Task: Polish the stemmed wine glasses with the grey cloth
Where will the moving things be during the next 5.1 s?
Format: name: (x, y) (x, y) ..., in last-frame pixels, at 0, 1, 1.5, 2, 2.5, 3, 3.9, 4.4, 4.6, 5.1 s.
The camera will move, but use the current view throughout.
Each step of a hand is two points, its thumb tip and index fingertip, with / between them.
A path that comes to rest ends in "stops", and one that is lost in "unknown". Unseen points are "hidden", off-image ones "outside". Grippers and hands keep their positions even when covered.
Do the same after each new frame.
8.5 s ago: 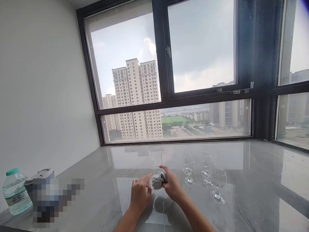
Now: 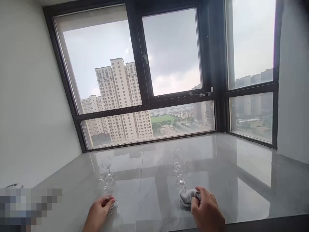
grey cloth: (188, 197) (187, 199) (188, 200) (188, 200) (188, 200) (189, 200) (188, 200) (190, 197) (177, 189) (152, 171)
stemmed wine glass: (109, 193) (89, 196) stops
stemmed wine glass: (176, 159) (176, 159) (176, 159) (176, 159) (176, 159) (176, 159) (176, 155) (129, 193) (116, 195) (148, 175)
stemmed wine glass: (178, 167) (178, 167) (178, 167) (178, 167) (176, 165) (124, 175) (121, 177) stops
stemmed wine glass: (182, 173) (179, 173) (135, 171) (119, 166) stops
left hand: (115, 198)/(114, 200) (182, 182)/(179, 175) (137, 179)/(138, 180) (128, 179)/(127, 179) (180, 168)/(179, 167) (127, 177)/(126, 182) (182, 162)/(180, 158) (134, 195)/(135, 198) (120, 196)/(121, 198) (143, 179)/(144, 174)

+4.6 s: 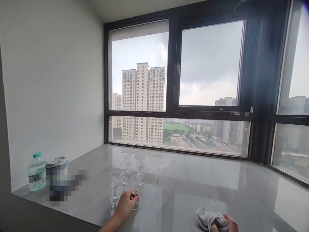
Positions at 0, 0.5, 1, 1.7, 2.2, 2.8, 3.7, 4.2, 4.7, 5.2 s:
grey cloth: (200, 213) (172, 182) (166, 178) (177, 176) (172, 180) (171, 188) (174, 177) (197, 176) (194, 175) (174, 178)
stemmed wine glass: (135, 194) (166, 184) (162, 181) (168, 176) (167, 179) (167, 186) (170, 179) (175, 174) (186, 174) (190, 173)
left hand: (138, 196)/(139, 198) (161, 187)/(162, 182) (158, 183)/(161, 183) (159, 179)/(163, 177) (158, 180)/(163, 179) (158, 184)/(164, 184) (167, 184)/(165, 190) (177, 179)/(176, 179) (191, 179)/(189, 180) (142, 179)/(132, 175)

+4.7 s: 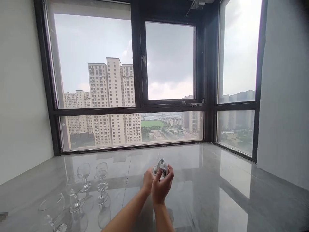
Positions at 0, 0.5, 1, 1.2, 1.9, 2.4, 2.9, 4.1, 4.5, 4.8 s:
grey cloth: (161, 169) (143, 178) (140, 180) (139, 180) (150, 173) (140, 177) (138, 185) (156, 170) (151, 172) (133, 182)
stemmed wine glass: (102, 189) (102, 189) (130, 183) (134, 181) (134, 184) (130, 183) (132, 188) hidden (144, 188) (152, 181)
left hand: (160, 173)/(159, 175) (105, 192)/(89, 191) (126, 189)/(128, 181) (129, 184)/(129, 176) (125, 188)/(131, 178) (120, 190)/(127, 180) (123, 194)/(130, 189) unknown
right hand: (162, 170)/(169, 165) (144, 177)/(149, 167) (142, 180)/(147, 170) (140, 178)/(146, 170) (149, 169)/(157, 166) (140, 180)/(141, 168) (140, 175)/(141, 169) (155, 174)/(163, 167) (150, 175)/(156, 168) (136, 182)/(137, 172)

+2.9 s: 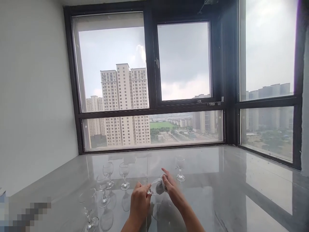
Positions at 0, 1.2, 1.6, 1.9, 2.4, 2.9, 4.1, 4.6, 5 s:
grey cloth: (162, 185) (182, 171) (177, 172) (157, 181) (163, 190) (166, 196) (162, 175) (162, 185) (167, 177)
stemmed wine glass: (88, 209) (88, 209) (88, 209) (88, 209) (106, 201) (145, 179) (154, 181) (154, 190) (142, 176)
stemmed wine glass: (156, 188) hidden (173, 188) (181, 181) stops
right hand: (163, 175)/(161, 169) (180, 174)/(188, 168) (174, 176)/(181, 169) (159, 182)/(159, 172) (163, 189)/(163, 184) (169, 190)/(168, 188) (163, 174)/(165, 168) (158, 182)/(160, 177) (167, 173)/(166, 169)

